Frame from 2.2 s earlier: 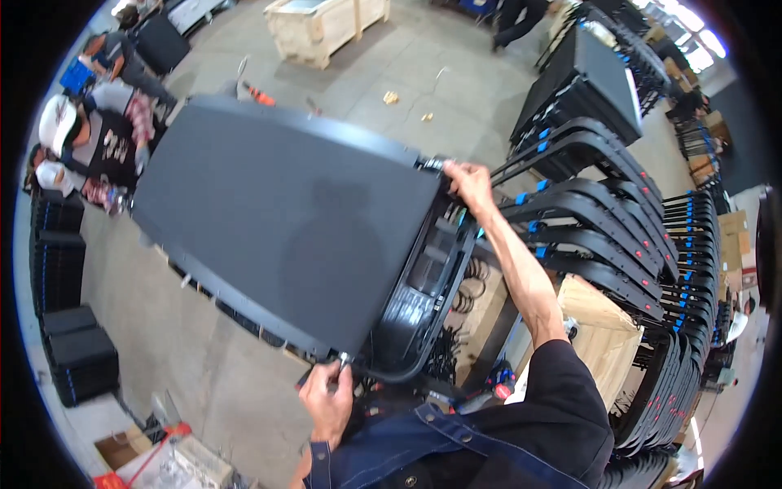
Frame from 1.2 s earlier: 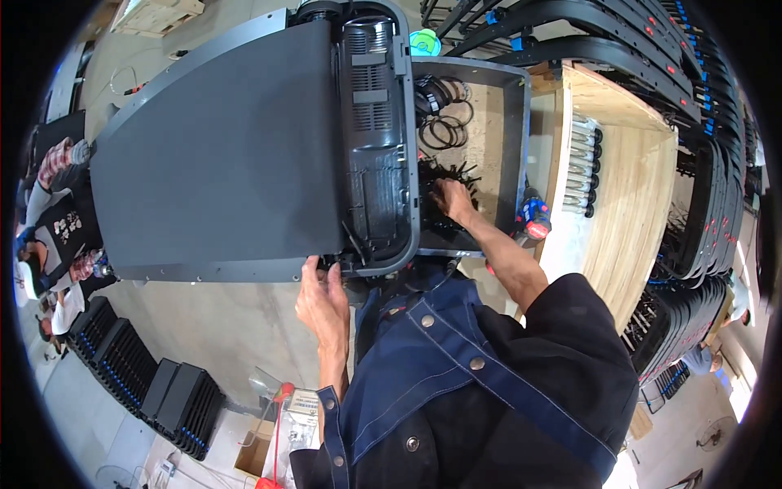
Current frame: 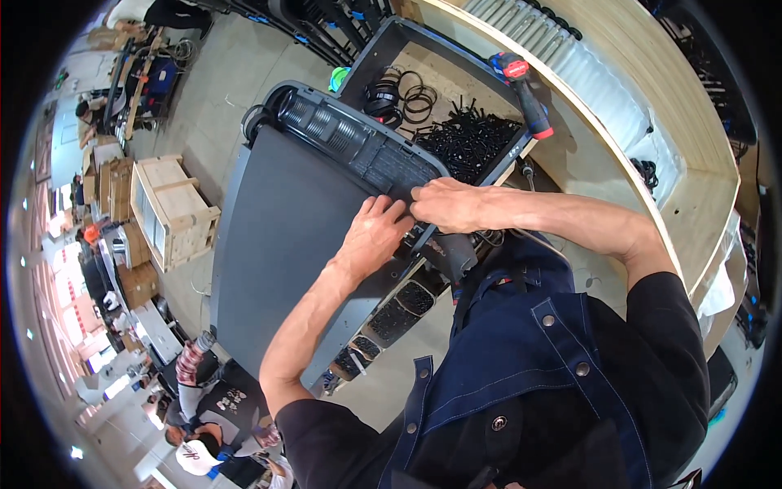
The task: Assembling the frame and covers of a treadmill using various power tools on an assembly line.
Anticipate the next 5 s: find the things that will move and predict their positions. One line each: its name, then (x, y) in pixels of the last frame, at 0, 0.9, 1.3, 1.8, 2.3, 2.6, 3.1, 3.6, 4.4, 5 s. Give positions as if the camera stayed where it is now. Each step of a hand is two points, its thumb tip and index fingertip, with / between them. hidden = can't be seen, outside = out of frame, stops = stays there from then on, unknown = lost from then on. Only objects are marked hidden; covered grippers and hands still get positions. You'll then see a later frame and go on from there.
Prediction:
blue cordless drill with long bit: (519, 86) (519, 86) (521, 75) (542, 179) (528, 153) (517, 144) (502, 136) (495, 129) (511, 64) (499, 76)
left hand: (395, 239)/(408, 223) (407, 241)/(404, 235) (412, 239)/(410, 234) (408, 244)/(406, 238) (408, 245)/(408, 239) (403, 250)/(406, 238) (399, 252)/(406, 235) (375, 228)/(363, 195) (364, 272)/(343, 264) (326, 318)/(312, 307)
right hand: (439, 218)/(432, 215) (440, 190)/(436, 178) (524, 100)/(532, 85) (541, 210)/(530, 184) (538, 185)/(527, 170) (532, 176)/(511, 155) (522, 165)/(504, 154) (515, 157)/(495, 145) (498, 76)/(505, 57) (448, 299)/(445, 285)

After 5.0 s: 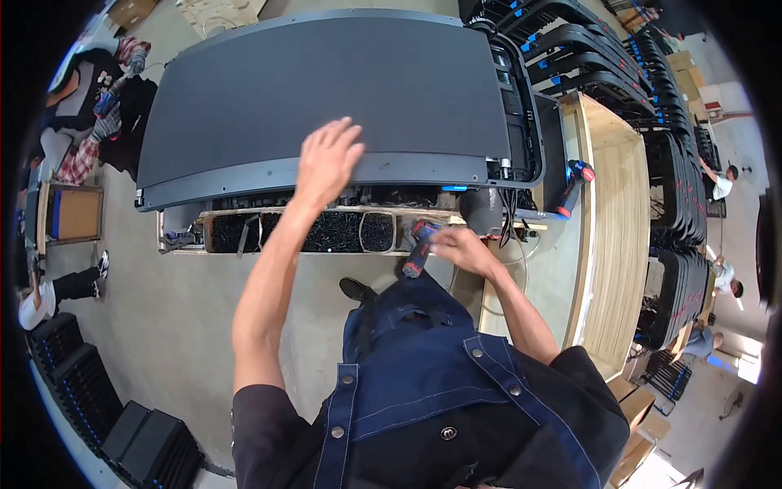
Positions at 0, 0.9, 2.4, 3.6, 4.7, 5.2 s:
black treadmill deck: (342, 108) (324, 131) (304, 115) (375, 73) (357, 122) (383, 119)
left hand: (359, 147)/(355, 127) (287, 165)/(283, 140) (262, 198)/(262, 165) outside (242, 161)/(234, 141) (373, 250)/(370, 242)
right hand: (435, 251)/(436, 240) (416, 208)/(415, 204) (400, 173)/(388, 169) (396, 221)/(392, 216) (422, 204)/(442, 188) (406, 252)/(439, 247)

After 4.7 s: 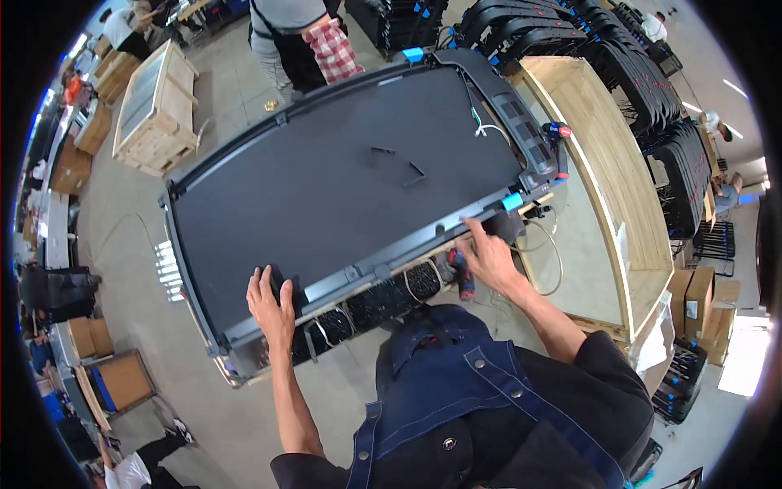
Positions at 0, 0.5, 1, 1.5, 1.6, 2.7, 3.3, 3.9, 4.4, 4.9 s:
black treadmill deck: (360, 196) (368, 179) stops
blue cordless drill with short bit: (462, 269) (462, 265) (508, 273) (504, 259) (502, 254) (531, 221) (546, 217) (551, 219) (546, 214) (545, 206)
small black L-shaped bracket: (417, 174) (417, 174) (417, 174) (417, 174) (417, 174) (406, 176) (444, 199) hidden hidden hidden
left hand: (287, 284)/(268, 270) (428, 293)/(422, 288) (419, 291)/(416, 291) (426, 279)/(432, 277) (430, 277)/(438, 274) (403, 176)/(404, 163) (441, 200)/(438, 197) (459, 214)/(448, 217) (458, 213)/(448, 218) (470, 200)/(468, 194)
right hand: (459, 245)/(467, 222) (452, 277)/(476, 257) (519, 290)/(503, 276) (509, 281)/(499, 265) (509, 279)/(495, 263) (530, 247)/(523, 229) (540, 240)/(532, 218) (545, 241)/(537, 219) (541, 237)/(532, 216) (546, 231)/(536, 213)

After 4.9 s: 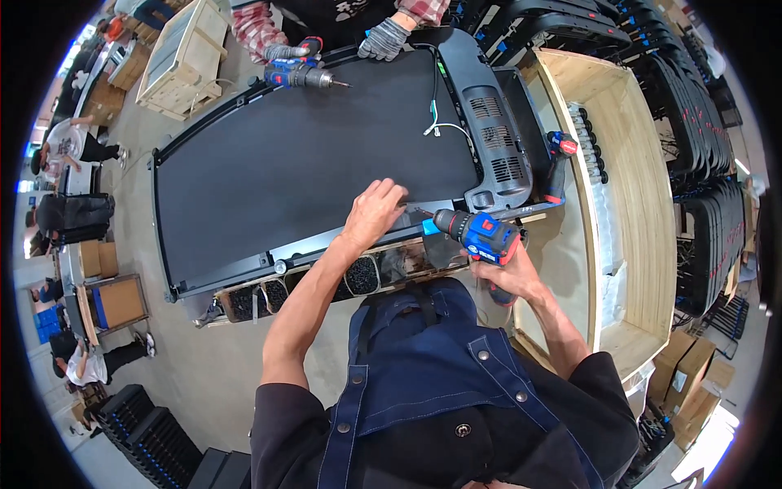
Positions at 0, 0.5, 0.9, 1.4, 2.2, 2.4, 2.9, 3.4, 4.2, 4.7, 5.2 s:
blue cordless drill with short bit: (486, 237) (456, 212) (447, 208) (438, 210) (480, 255) (463, 267) (446, 270) (471, 254) (452, 233) (424, 238) (421, 284)
left hand: (402, 209)/(397, 202) (404, 208)/(400, 201) (406, 206)/(402, 200) (399, 219)/(399, 213) (362, 282)/(360, 277) (364, 276)/(365, 271) (362, 268)/(373, 266) (401, 241)/(419, 245) (436, 224)/(423, 197) (395, 240)/(374, 217) (294, 279)/(287, 261)
right hand: (476, 267)/(473, 241) (471, 240)/(470, 223) (467, 232)/(467, 218) (462, 225)/(460, 211) (482, 282)/(478, 259) (461, 295)/(456, 271) (445, 302)/(437, 277) (460, 283)/(460, 255) (474, 237)/(470, 222) (469, 241)/(439, 216) (423, 307)/(435, 288)

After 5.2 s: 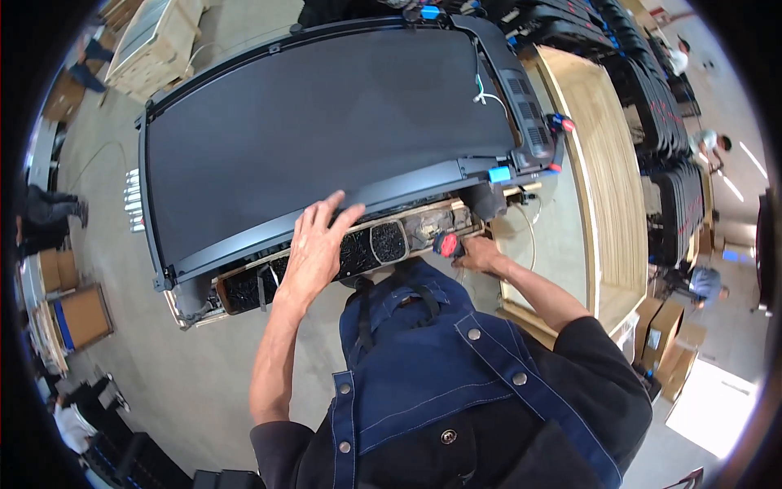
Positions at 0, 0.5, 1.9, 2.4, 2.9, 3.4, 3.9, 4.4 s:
black treadmill deck: (342, 141) (342, 141) (220, 208) (196, 378) (100, 420) (115, 405) (82, 337) (70, 321)
blue cordless drill with short bit: (450, 246) (441, 227) hidden hidden hidden hidden hidden hidden
left hand: (354, 233)/(350, 211) (326, 232)/(324, 204) unknown
right hand: (456, 267)/(461, 249) (436, 244)/(447, 224) (257, 173)/(241, 194) (214, 301)/(206, 318) (78, 330)/(81, 339) (74, 371)/(81, 379) (55, 299)/(58, 305) (53, 278)/(57, 280)

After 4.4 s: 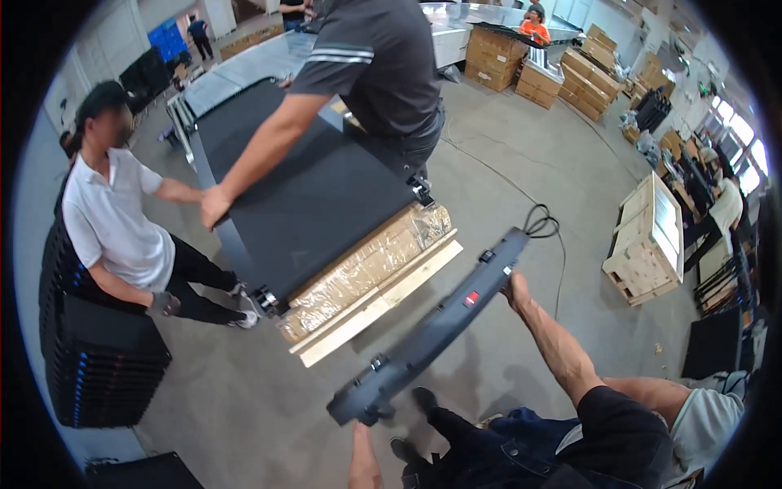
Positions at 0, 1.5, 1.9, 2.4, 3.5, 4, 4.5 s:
black treadmill deck: (428, 336) (498, 380) hidden hidden hidden hidden hidden
left hand: (341, 389)/(347, 385) (514, 430)/(507, 425) (554, 460)/(550, 462) (593, 475)/(585, 474) outside unknown
right hand: (502, 266)/(491, 272) (536, 479)/(532, 478) outside outside outside unknown

